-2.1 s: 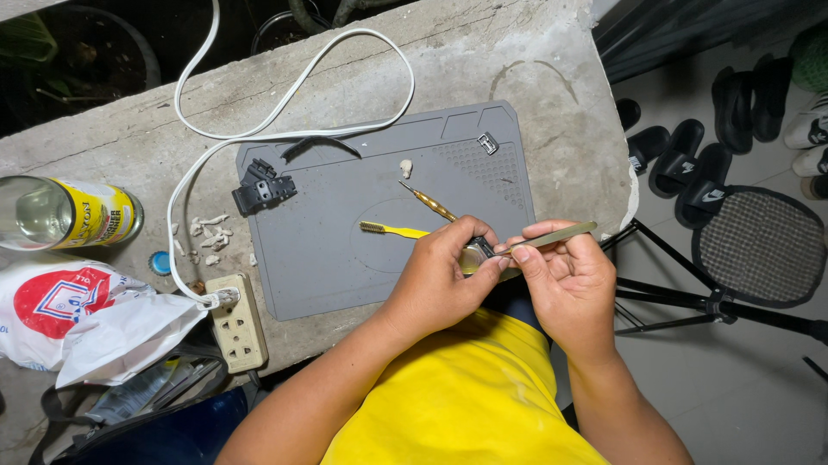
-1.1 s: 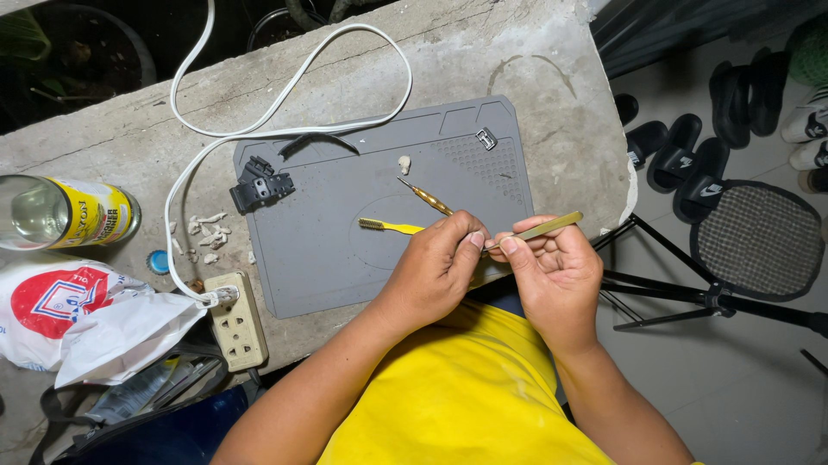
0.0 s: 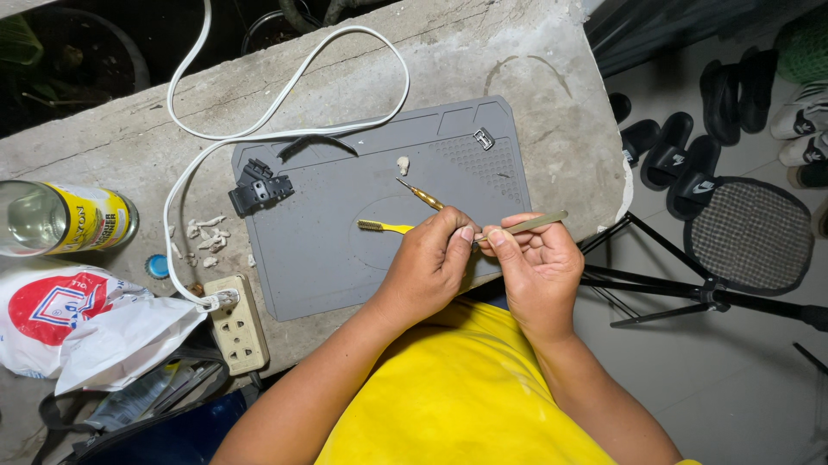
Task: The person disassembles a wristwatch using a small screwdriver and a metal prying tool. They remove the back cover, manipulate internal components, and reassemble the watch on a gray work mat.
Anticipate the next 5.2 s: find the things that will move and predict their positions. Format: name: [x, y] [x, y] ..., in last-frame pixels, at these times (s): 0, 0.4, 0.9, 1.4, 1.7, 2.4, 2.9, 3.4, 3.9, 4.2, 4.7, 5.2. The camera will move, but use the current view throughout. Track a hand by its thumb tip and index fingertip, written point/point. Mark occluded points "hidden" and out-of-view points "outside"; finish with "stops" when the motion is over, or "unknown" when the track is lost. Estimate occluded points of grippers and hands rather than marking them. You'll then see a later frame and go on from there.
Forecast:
black wristwatch case with steel back: hidden [474, 243] [473, 245] [467, 248] [464, 248] [465, 242] [476, 249] [481, 249] [481, 243] [476, 244] [451, 233] [468, 220]
flat metal tweezers (prying tool): [524, 226] [525, 226] [525, 226] [527, 223] [526, 222] [533, 224] [521, 239] [504, 245] [505, 240] [523, 238] [549, 189] [492, 178]
left hand: [466, 224]/[475, 235] [466, 223]/[477, 235] [468, 226]/[477, 239] [465, 226]/[477, 244] [458, 225]/[478, 237] [463, 230]/[477, 224] [465, 240]/[478, 233] [471, 239]/[479, 232] [471, 234]/[479, 232] [462, 231]/[478, 228] [469, 220]/[474, 225] [448, 229]/[470, 188]
right hand: [497, 230]/[507, 223] [498, 231]/[508, 221] [500, 234]/[508, 222] [507, 229]/[514, 217] [505, 229]/[512, 216] [519, 227]/[514, 222] [495, 240]/[485, 244] [498, 249]/[492, 249] [500, 246]/[492, 247] [495, 239]/[483, 230] [531, 184]/[524, 174] [511, 179]/[517, 187]

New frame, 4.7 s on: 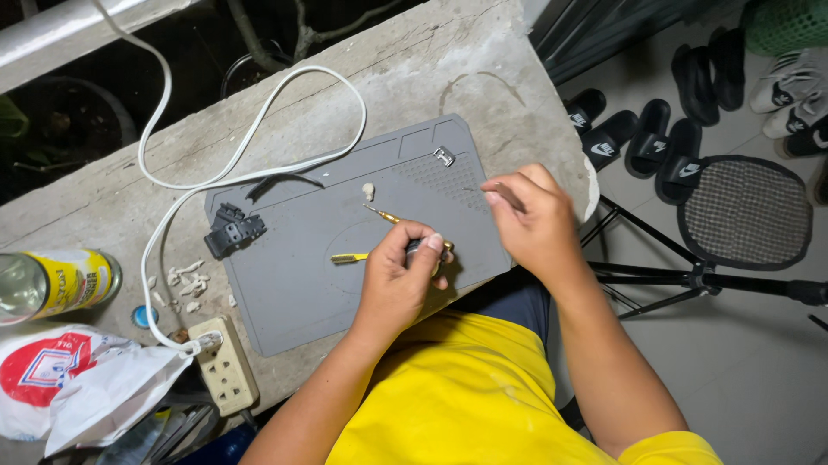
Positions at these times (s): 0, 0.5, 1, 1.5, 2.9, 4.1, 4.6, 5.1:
black wristwatch case with steel back: [419, 252] [433, 237] [431, 228] [406, 215] [428, 234] [445, 215] stops
flat metal tweezers (prying tool): [508, 198] [456, 193] [505, 204] hidden [472, 337] [478, 393] [479, 404] [481, 414]
left hand: [434, 238]/[440, 241] [413, 249]/[433, 206] [428, 236]/[422, 199] [425, 215]/[391, 193] [439, 235]/[424, 210] [456, 218]/[444, 192] [458, 219]/[446, 196] [460, 219]/[449, 198]
right hand: [492, 195]/[483, 187] [475, 192]/[480, 199] [480, 209]/[478, 204] [439, 208]/[434, 203] [475, 344]/[468, 337] [484, 392]/[486, 391] [494, 404]/[491, 401] [505, 419]/[498, 422]

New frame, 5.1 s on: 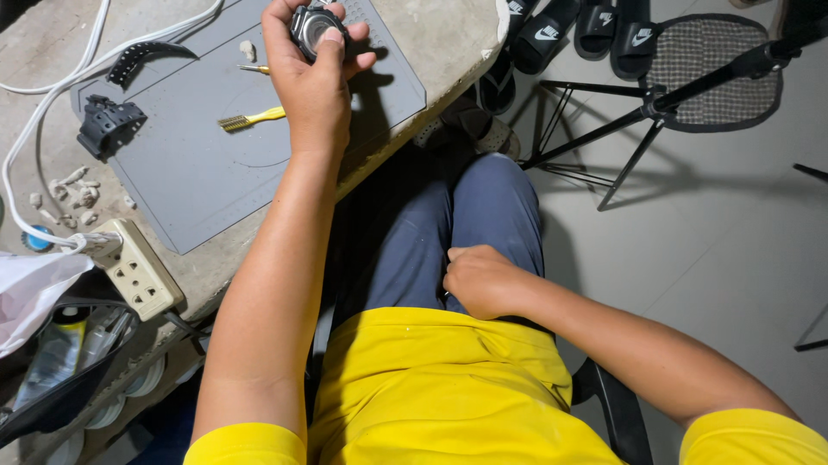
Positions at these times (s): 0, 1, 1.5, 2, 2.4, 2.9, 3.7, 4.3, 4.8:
black wristwatch case with steel back: [317, 32] [321, 44] [339, 103] [360, 173] [473, 279] [452, 289] [322, 313] [387, 279] [335, 203]
flat metal tweezers (prying tool): [445, 293] [456, 358] [495, 390] [549, 420] [604, 269] [521, 238] [483, 212] hidden hidden
right hand: [470, 291]/[465, 298] [474, 350]/[448, 315] [496, 377]/[494, 346] [540, 401]/[533, 384] [584, 276]/[577, 266] [512, 249]/[512, 247] [488, 217]/[485, 220] [457, 214]/[455, 215] [424, 141]/[425, 149]

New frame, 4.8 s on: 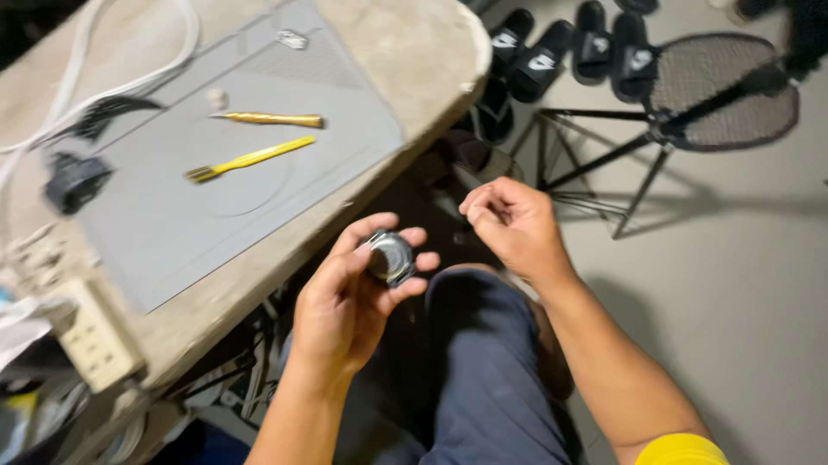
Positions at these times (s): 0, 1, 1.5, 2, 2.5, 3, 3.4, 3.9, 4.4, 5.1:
black wristwatch case with steel back: [389, 258] [346, 149] [341, 138] [341, 129] [340, 125] [341, 127] [337, 128] [339, 131] stops
flat metal tweezers (prying tool): hidden [402, 132] [389, 109] [386, 88] [386, 93] [381, 103] [378, 105] [396, 65] [403, 92] [403, 96]
left hand: [373, 253]/[396, 221] [356, 151]/[338, 120] [338, 141]/[326, 118] [342, 130]/[327, 107] [346, 126]/[327, 101] [348, 131]/[329, 100] [343, 129]/[325, 102] [343, 130]/[328, 99] [347, 133]/[333, 99] [348, 134]/[335, 101]
right hand: [470, 207]/[470, 215] [376, 148]/[376, 151] [365, 125]/[367, 128] [364, 105]/[366, 110] [362, 108]/[364, 110] [365, 109]/[362, 110] [365, 110]/[359, 111] [392, 65]/[375, 73] [383, 104]/[393, 93] [386, 101]/[396, 100]

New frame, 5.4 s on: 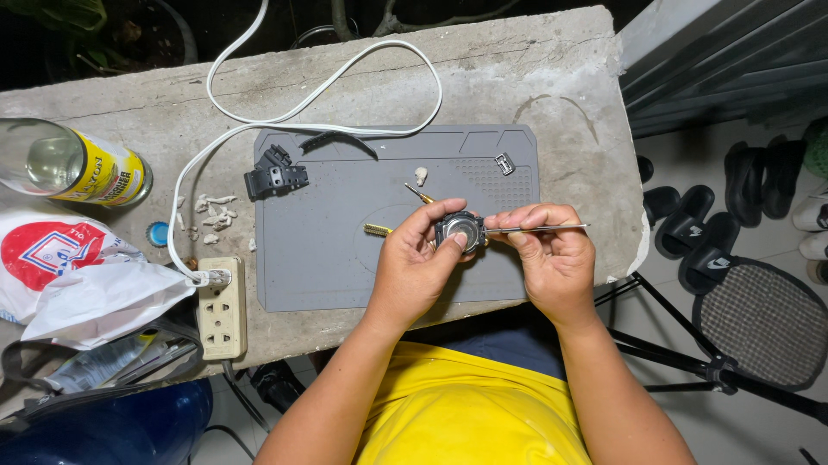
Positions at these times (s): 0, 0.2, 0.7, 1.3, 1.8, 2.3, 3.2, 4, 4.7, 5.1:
black wristwatch case with steel back: [459, 232] [458, 230] [459, 233] [460, 234] [460, 233] [449, 238] [443, 240] stops
flat metal tweezers (prying tool): [536, 229] [532, 230] [533, 231] [534, 227] [534, 228] [530, 232] [570, 222] [538, 240] [522, 235] [519, 235]
left hand: [463, 236]/[462, 200] [462, 235]/[459, 199] [463, 235]/[460, 200] [463, 236]/[462, 201] [461, 236]/[460, 203] [446, 231]/[462, 207] [441, 231]/[458, 213] [461, 239]/[450, 216] [459, 240]/[457, 213] [459, 240]/[457, 214]
right hand: [519, 228]/[527, 229] [514, 230]/[524, 229] [517, 229]/[524, 231] [516, 229]/[525, 229] [513, 229]/[521, 230] [507, 235]/[518, 232] [557, 223]/[548, 218] [513, 238]/[522, 230] [496, 231]/[511, 224] [490, 231]/[505, 223]

